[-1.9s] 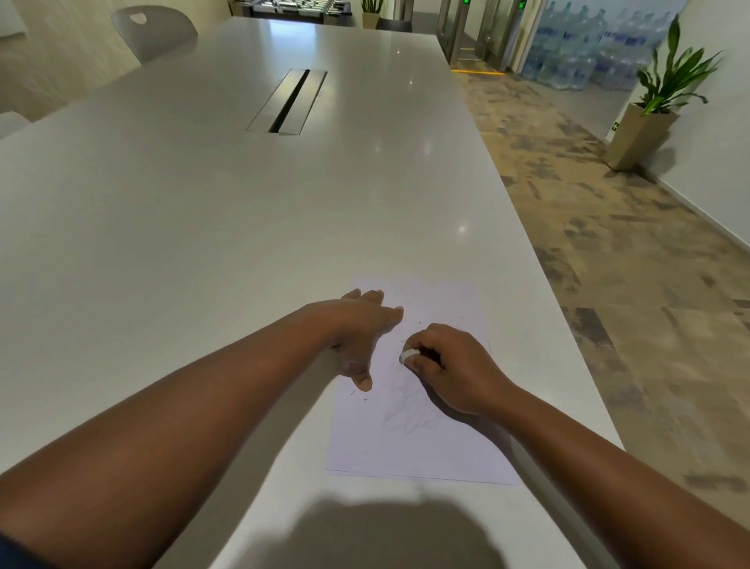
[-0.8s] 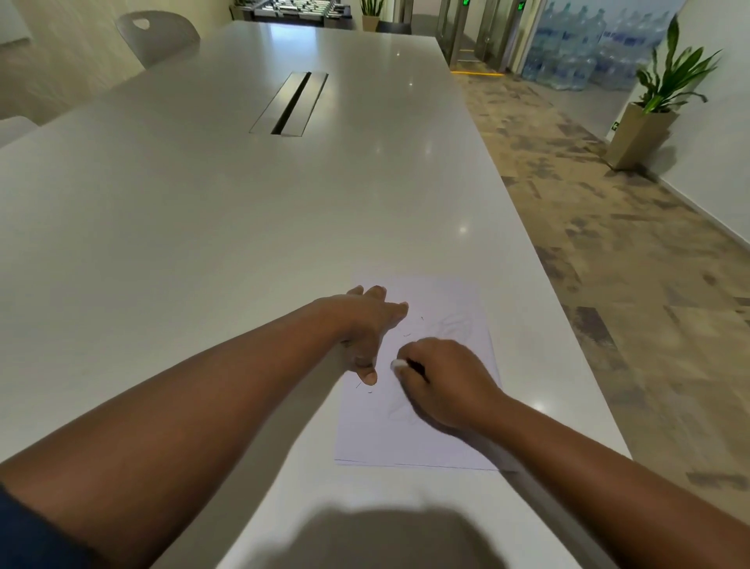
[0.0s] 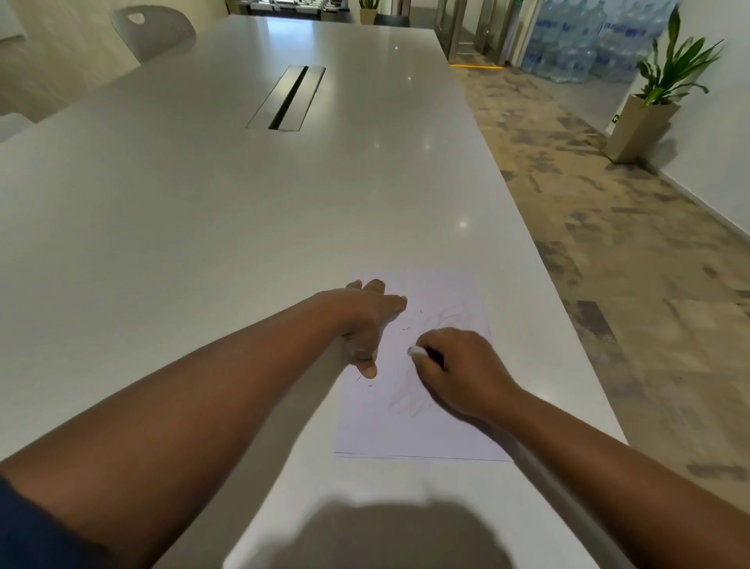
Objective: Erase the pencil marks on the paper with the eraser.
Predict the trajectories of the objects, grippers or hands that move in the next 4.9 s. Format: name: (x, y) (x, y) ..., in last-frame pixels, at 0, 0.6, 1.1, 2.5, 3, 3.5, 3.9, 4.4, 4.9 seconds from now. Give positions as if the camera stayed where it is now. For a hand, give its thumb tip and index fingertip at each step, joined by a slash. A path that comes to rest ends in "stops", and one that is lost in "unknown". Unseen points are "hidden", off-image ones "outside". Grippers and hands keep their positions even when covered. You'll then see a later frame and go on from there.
small white eraser: (417, 351) (420, 339) (422, 317) (435, 320) (425, 316) (452, 318) (457, 302) (444, 309) (436, 311)
left hand: (365, 383)/(385, 323) (364, 380)/(384, 323) (367, 379)/(386, 320) (401, 349)/(411, 301) (403, 352)/(411, 301) (407, 355)/(433, 281) stops
right hand: (415, 347)/(441, 370) (418, 334)/(437, 354) (420, 313)/(434, 332) (430, 318)/(436, 326) (422, 316)/(428, 326) (453, 315)/(456, 320) (457, 298)/(453, 305) (445, 303)/(442, 310) (436, 306)/(435, 313)

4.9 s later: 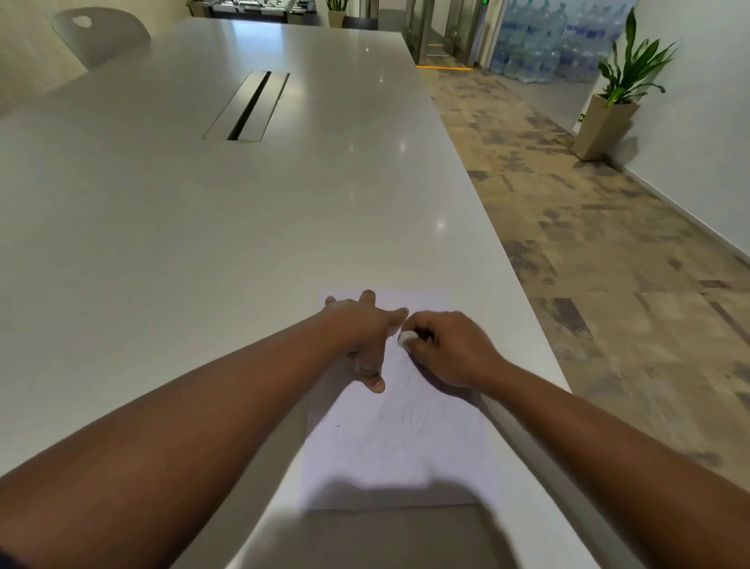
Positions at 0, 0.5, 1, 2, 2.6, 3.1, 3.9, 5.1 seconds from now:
small white eraser: (407, 338) (409, 362) (428, 349) (443, 339) (425, 360) (405, 378) (401, 375) (389, 410)
left hand: (377, 387)/(405, 304) (373, 386)/(396, 316) (375, 388)/(396, 315) (372, 387)/(397, 313) (372, 385)/(398, 308) (374, 387)/(398, 307) (371, 385)/(391, 317) (338, 405)/(375, 346)
right hand: (406, 332)/(406, 339) (408, 358)/(409, 368) (426, 342)/(428, 354) (443, 334)/(462, 353) (427, 352)/(450, 368) (408, 374)/(428, 387) (402, 368)/(424, 386) (388, 407)/(391, 416)

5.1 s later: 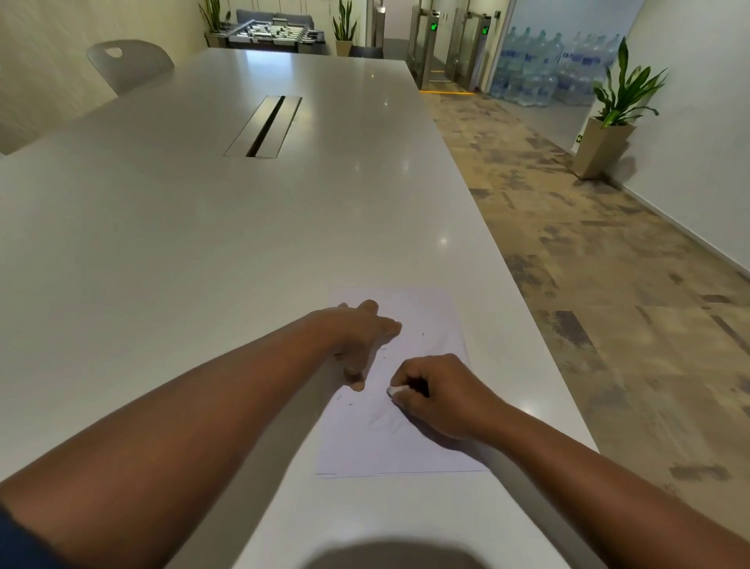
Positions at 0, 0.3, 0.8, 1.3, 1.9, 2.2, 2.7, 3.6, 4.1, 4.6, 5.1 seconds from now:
small white eraser: (396, 391) (396, 390) (394, 391) (403, 390) (376, 420) (374, 424) (378, 431) (390, 400) (373, 422) (385, 426) (382, 410)
right hand: (395, 387)/(397, 396) (395, 386)/(403, 398) (396, 387)/(413, 404) (404, 386)/(418, 403) (380, 409)/(406, 426) (376, 415)/(400, 430) (381, 419)/(397, 433) (395, 396)/(385, 398) (383, 413)/(397, 430) (395, 425)/(392, 434) (388, 406)/(390, 415)

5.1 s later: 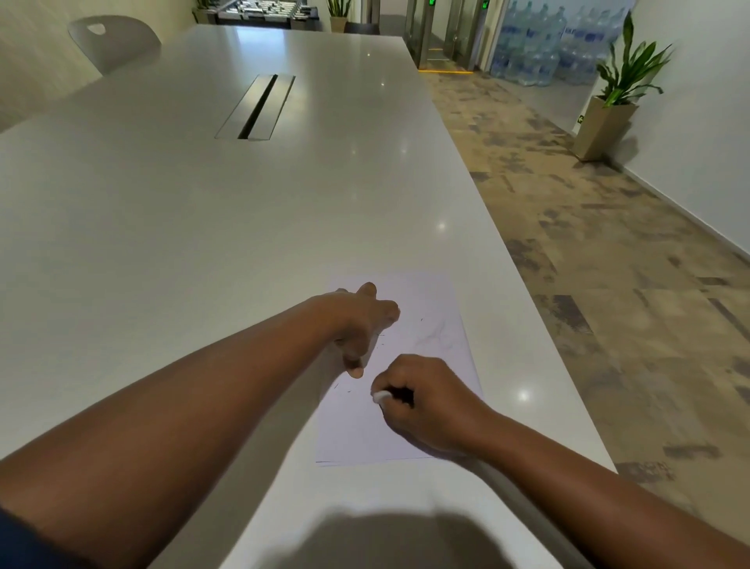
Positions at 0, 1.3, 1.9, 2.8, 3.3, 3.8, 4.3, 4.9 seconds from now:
small white eraser: (381, 397) (417, 348) (410, 359) (416, 371) (418, 368) (399, 401) (395, 398) (415, 387)
left hand: (349, 374)/(382, 322) (360, 379)/(409, 306) stops
right hand: (388, 392)/(389, 401) (416, 347)/(424, 360) (409, 355)/(413, 366) (418, 369)/(434, 386) (422, 366)/(430, 386) (401, 396)/(412, 414) (399, 392)/(420, 411) (418, 388)/(430, 404)

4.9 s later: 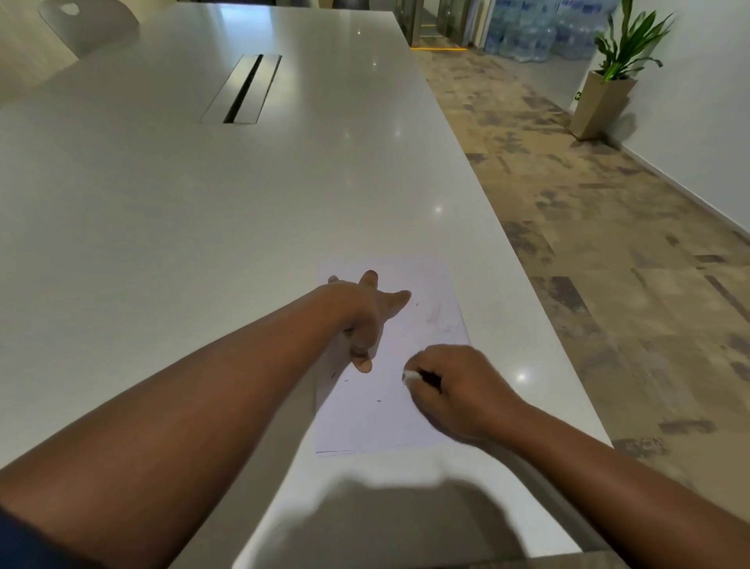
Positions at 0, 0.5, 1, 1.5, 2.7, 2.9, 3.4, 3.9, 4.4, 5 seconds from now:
small white eraser: (411, 375) (397, 384) (430, 339) (435, 330) (435, 321) (437, 314) (433, 317) (430, 308) (434, 304) (442, 304)
left hand: (357, 366)/(400, 294) (358, 366)/(401, 293) (361, 367)/(404, 293) (390, 352)/(403, 303) (392, 352)/(421, 279) (393, 354)/(420, 280) (393, 351)/(422, 278) (393, 352)/(416, 286) (388, 349)/(416, 289) (407, 347)/(427, 281)
right hand: (415, 376)/(427, 392) (400, 380)/(421, 399) (434, 336)/(444, 352) (432, 328)/(439, 341) (439, 322)/(450, 328) (441, 314)/(451, 322) (437, 319)/(447, 325) (431, 314)/(443, 322) (437, 306)/(444, 315) (444, 304)/(449, 316)

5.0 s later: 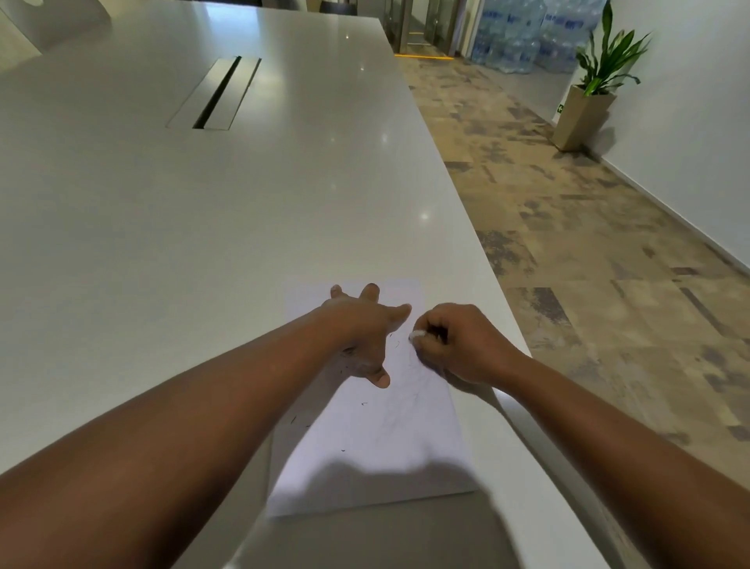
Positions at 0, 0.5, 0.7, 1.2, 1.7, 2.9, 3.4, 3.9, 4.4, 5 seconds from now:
small white eraser: (417, 336) (419, 327) (419, 331) (428, 364) (439, 362) (429, 350) (419, 364) (411, 377) (412, 378) (400, 390)
left hand: (379, 382)/(402, 308) (380, 380)/(405, 302) (381, 380)/(404, 302) (377, 378)/(404, 301) (376, 377)/(402, 302) (377, 377)/(402, 303) (373, 373)/(401, 304) (378, 380)/(398, 311) (356, 421)/(406, 324) (354, 419)/(404, 324)
right hand: (419, 336)/(424, 349) (421, 327)/(433, 346) (420, 333)/(434, 351) (425, 366)/(435, 377) (440, 369)/(451, 373) (429, 352)/(440, 369) (419, 365)/(436, 379) (413, 382)/(415, 390) (407, 379)/(415, 381) (398, 384)/(403, 392)

